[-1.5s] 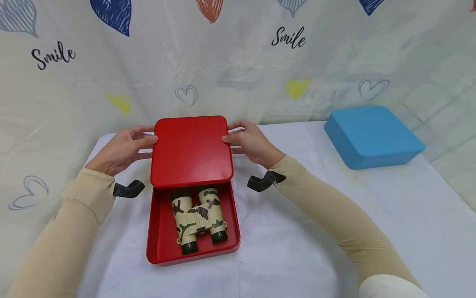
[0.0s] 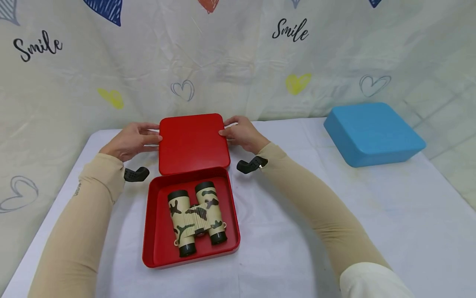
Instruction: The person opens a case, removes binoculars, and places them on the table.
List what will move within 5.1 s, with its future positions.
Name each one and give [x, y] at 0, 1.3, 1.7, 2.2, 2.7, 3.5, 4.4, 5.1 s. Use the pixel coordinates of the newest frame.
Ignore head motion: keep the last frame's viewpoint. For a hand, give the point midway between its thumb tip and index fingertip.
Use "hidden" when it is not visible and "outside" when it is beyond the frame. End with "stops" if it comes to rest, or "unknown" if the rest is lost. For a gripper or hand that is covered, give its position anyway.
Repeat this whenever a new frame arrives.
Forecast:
red case lid: [193, 144] [198, 157] stops
camouflage binoculars: [196, 218] [196, 218] [196, 218] [196, 218] [196, 218] [196, 218] [196, 234] [194, 234]
left hand: [167, 133] [174, 150] [171, 147] [160, 154] [154, 171] [154, 210] [152, 207] [152, 206]
right hand: [227, 129] [232, 147] [233, 148] [234, 149] [232, 160] [217, 184] [197, 224] [191, 239]

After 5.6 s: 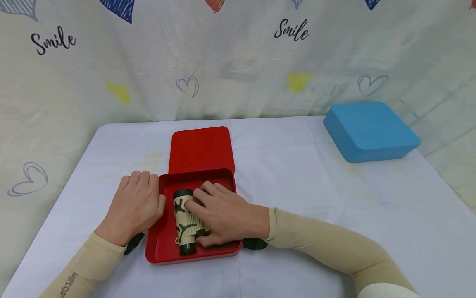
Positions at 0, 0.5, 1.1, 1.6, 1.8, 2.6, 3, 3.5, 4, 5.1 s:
camouflage binoculars: [199, 219] [202, 220] [201, 221] [201, 221] [201, 221] [199, 215] [202, 206] [208, 195] [219, 186] [246, 169]
right hand: [200, 225] [200, 227] [198, 231] [199, 230] [199, 231] [198, 224] [201, 215] [208, 203] [219, 192] [248, 175]

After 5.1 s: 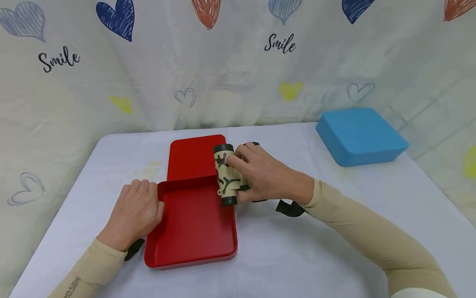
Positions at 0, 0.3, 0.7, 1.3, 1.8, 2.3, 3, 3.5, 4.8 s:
camouflage binoculars: [240, 174] [246, 173] [253, 173] [257, 178] [259, 180] [259, 182] stops
left hand: [156, 203] [156, 202] [156, 202] [156, 202] [156, 202] [156, 201] [156, 200] [156, 198] [174, 175]
right hand: [241, 179] [247, 178] [253, 178] [258, 183] [259, 185] [259, 186] [259, 187] [259, 189] [289, 169]

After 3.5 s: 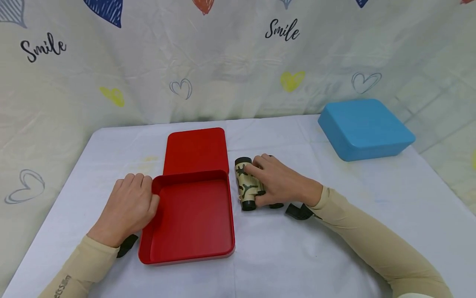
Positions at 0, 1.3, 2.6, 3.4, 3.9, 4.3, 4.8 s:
blue case lid: [370, 123] [370, 123] [370, 123] [365, 121] [365, 127] [360, 133] [359, 139]
blue case base: [366, 134] [366, 134] [366, 134] [362, 133] [361, 139] [357, 145] [356, 152]
left hand: [151, 197] [169, 173] [281, 124] [290, 130] [315, 133] [327, 141] [331, 151]
right hand: [258, 186] [291, 166] [388, 122] [397, 132] [395, 136] [392, 139] [391, 147]

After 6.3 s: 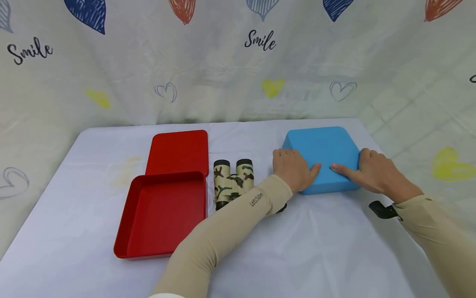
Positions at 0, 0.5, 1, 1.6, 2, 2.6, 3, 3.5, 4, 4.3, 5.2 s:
blue case lid: [324, 155] [322, 157] [319, 158] [314, 160] [312, 162] [308, 166] [304, 169] [300, 173] [299, 178] [300, 182] [303, 185]
blue case base: [322, 166] [319, 168] [317, 170] [312, 172] [309, 173] [306, 177] [303, 181] [299, 185] [297, 190] [299, 194] [301, 197]
left hand: [311, 165] [309, 168] [306, 170] [301, 174] [297, 176] [292, 179] [288, 184] [283, 189] [280, 195] [279, 199] [272, 184]
right hand: [359, 162] [356, 164] [353, 166] [348, 168] [345, 170] [341, 175] [338, 178] [335, 184] [334, 188] [336, 193] [343, 185]

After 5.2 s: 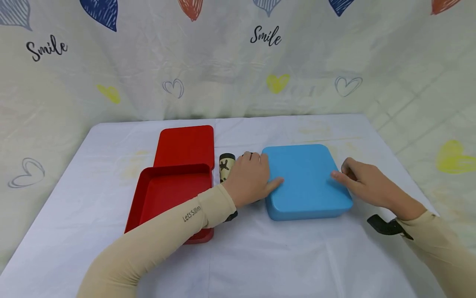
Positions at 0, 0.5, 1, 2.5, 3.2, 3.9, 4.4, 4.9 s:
blue case lid: [306, 178] [306, 178] [306, 177] [306, 179] [308, 178] [306, 176] [303, 165] [302, 150]
left hand: [276, 177] [271, 166] [272, 171] [272, 174] [273, 174] [271, 172] [267, 160] [266, 143]
right hand: [347, 179] [340, 164] [339, 168] [340, 174] [343, 172] [344, 169] [341, 158] [341, 144]

